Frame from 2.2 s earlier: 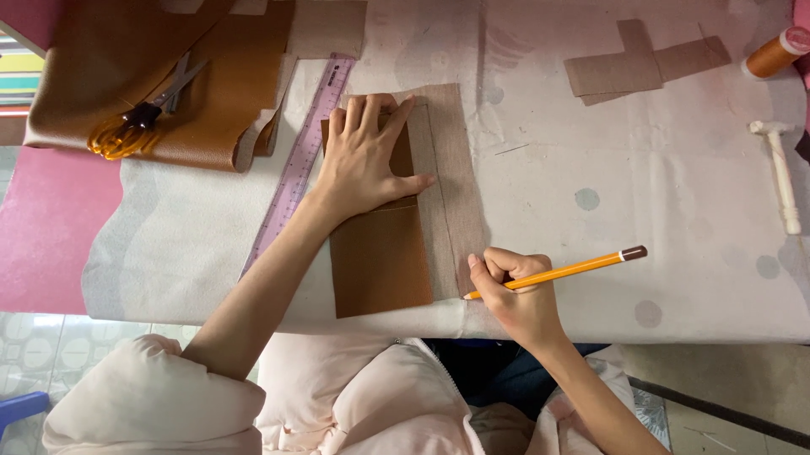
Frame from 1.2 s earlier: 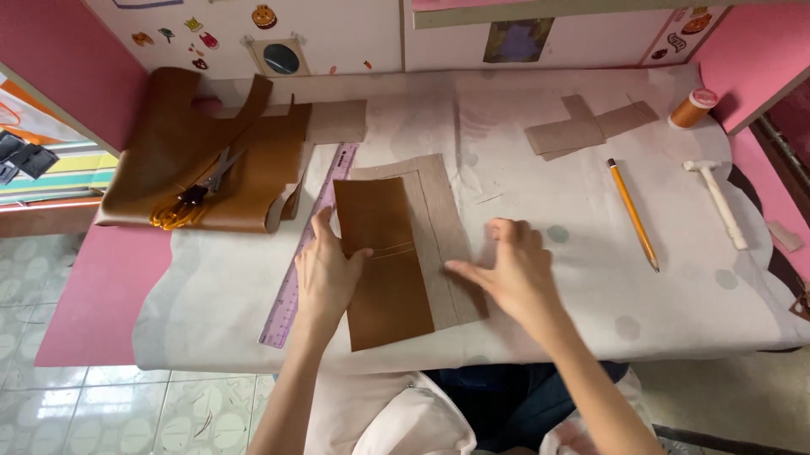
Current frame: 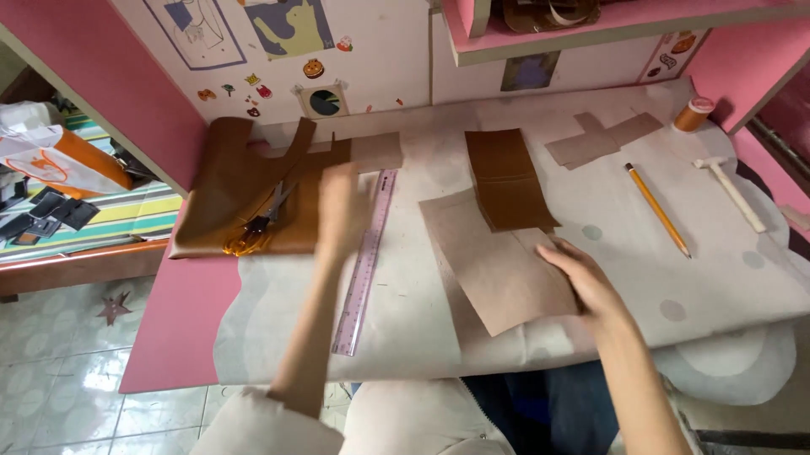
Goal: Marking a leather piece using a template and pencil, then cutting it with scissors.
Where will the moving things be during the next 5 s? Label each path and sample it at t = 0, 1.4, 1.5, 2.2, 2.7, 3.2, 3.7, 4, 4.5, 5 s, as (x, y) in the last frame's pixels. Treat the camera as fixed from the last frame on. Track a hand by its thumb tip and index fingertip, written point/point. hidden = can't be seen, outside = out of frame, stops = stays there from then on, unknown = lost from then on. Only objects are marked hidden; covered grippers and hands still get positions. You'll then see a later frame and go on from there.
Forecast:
leather piece with beige fabric backing: (497, 262) outside outside outside outside outside outside outside outside outside
scissors with orange and black handles: (261, 221) outside outside (528, 46) (554, 45) stops
left hand: (376, 179)/(363, 170) (470, 37)/outside outside (492, 103)/(467, 101) (521, 102)/(512, 85) (520, 101)/(511, 96) (522, 102)/(507, 102) (524, 103)/(509, 104) (520, 102)/(506, 106) (514, 99)/(504, 107)
right hand: (536, 247)/(542, 239) outside outside outside outside (622, 4)/outside (625, 5)/outside (625, 3)/outside (629, 3)/outside (631, 5)/outside

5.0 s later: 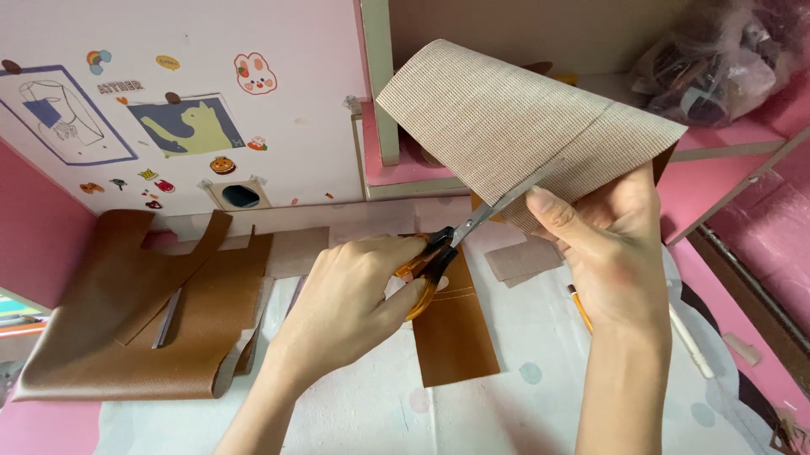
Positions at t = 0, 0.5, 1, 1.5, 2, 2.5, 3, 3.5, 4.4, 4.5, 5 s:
leather piece with beige fabric backing: (526, 125) (530, 123) (526, 123) (554, 116) (522, 145) (561, 134) (551, 143) (544, 163) (549, 164) (550, 165) (568, 163)
scissors with orange and black handles: (456, 238) (456, 238) (454, 236) (464, 241) (467, 240) (471, 247) (465, 256) (470, 262) (467, 262) (468, 262) (457, 259)
left hand: (410, 280)/(399, 287) (406, 279)/(397, 291) (406, 272)/(390, 294) (426, 292)/(406, 281) (426, 287)/(399, 284) (422, 296)/(428, 233) (418, 310)/(419, 261) (422, 304)/(414, 299) (416, 295)/(421, 308) (416, 292)/(426, 304) (396, 287)/(397, 306)
right hand: (537, 197)/(580, 126) (536, 195)/(582, 122) (535, 195)/(584, 116) (514, 208)/(536, 150) (560, 218)/(565, 166) (575, 229)/(584, 168) (538, 243)/(543, 202) (537, 263)/(544, 202) (539, 261)/(548, 197) (537, 262)/(549, 192) (566, 252)/(575, 228)

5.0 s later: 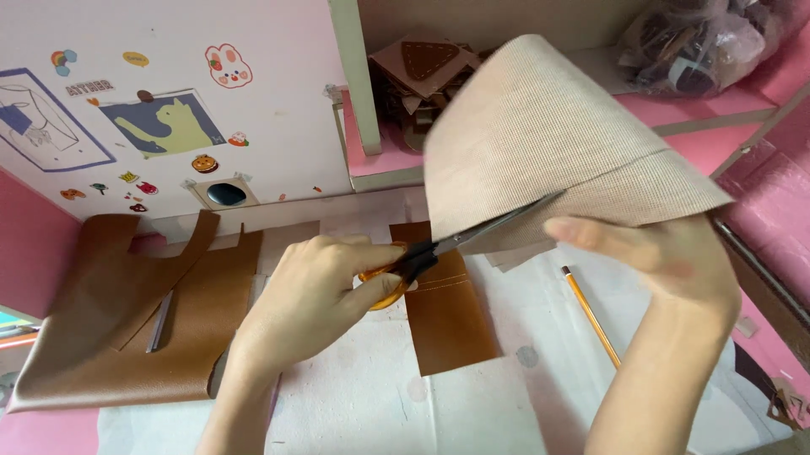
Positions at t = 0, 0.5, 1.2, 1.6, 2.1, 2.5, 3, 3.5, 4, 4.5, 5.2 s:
leather piece with beige fabric backing: (552, 142) (571, 143) (556, 152) (557, 152) (561, 153) (580, 141) (592, 134) (601, 130) (609, 130) (633, 133) (603, 145)
scissors with orange and black handles: (443, 246) (453, 253) (461, 256) (460, 256) (460, 256) (445, 242) (462, 250) (463, 249) (463, 250) (454, 246) (474, 247)
left hand: (382, 278)/(384, 297) (402, 294)/(414, 289) (414, 294)/(434, 299) (410, 286)/(425, 302) (404, 286)/(415, 307) (384, 277)/(381, 296) (415, 292)/(425, 296) (416, 289)/(421, 302) (403, 281)/(410, 303) (401, 278)/(402, 295) (428, 287)/(436, 300)
right hand: (553, 233)/(561, 209) (559, 227)/(580, 138) (548, 240)/(560, 160) (548, 244)/(555, 173) (552, 244)/(560, 170) (587, 206)/(601, 177) (551, 233)/(560, 189) (554, 233)/(561, 200) (555, 232)/(561, 199) (596, 194)/(626, 150) (566, 221)/(594, 140)

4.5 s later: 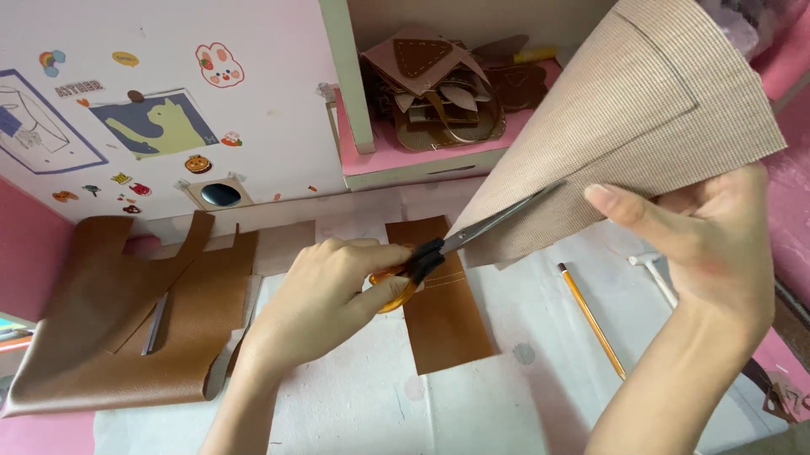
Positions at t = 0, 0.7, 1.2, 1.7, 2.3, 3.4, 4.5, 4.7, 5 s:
leather piece with beige fabric backing: (626, 129) (597, 141) (598, 141) (600, 139) (582, 153) (566, 170) (540, 183) stops
scissors with orange and black handles: (449, 244) (469, 245) (469, 247) (469, 247) (471, 251) (472, 251) (478, 240) stops
left hand: (396, 277)/(398, 295) (422, 286)/(431, 299) (424, 287)/(432, 298) (408, 284)/(413, 299) (430, 292)/(422, 307) (410, 284)/(405, 299) (431, 287)/(448, 299) (428, 284)/(446, 301) (422, 282)/(413, 297)
right hand: (591, 190)/(620, 146) (560, 218)/(588, 136) (565, 219)/(595, 127) (565, 215)/(596, 130) (546, 224)/(571, 152) (542, 238)/(555, 184) (533, 228)/(560, 104) (532, 228)/(555, 106) (532, 229)/(551, 106)

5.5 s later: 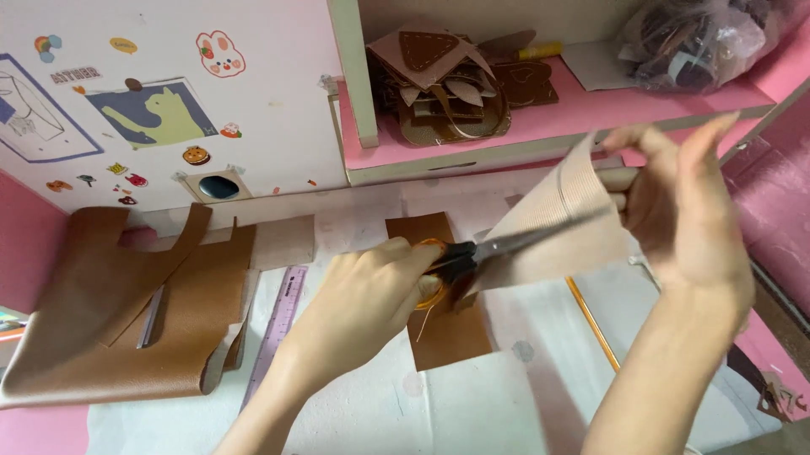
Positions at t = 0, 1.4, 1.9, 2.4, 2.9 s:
leather piece with beige fabric backing: (554, 227) (570, 154) stops
scissors with orange and black handles: (481, 252) (477, 228) stops
left hand: (399, 275)/(419, 282) (446, 280)/(424, 267) stops
right hand: (722, 123)/(605, 152) (611, 140)/(612, 166) stops

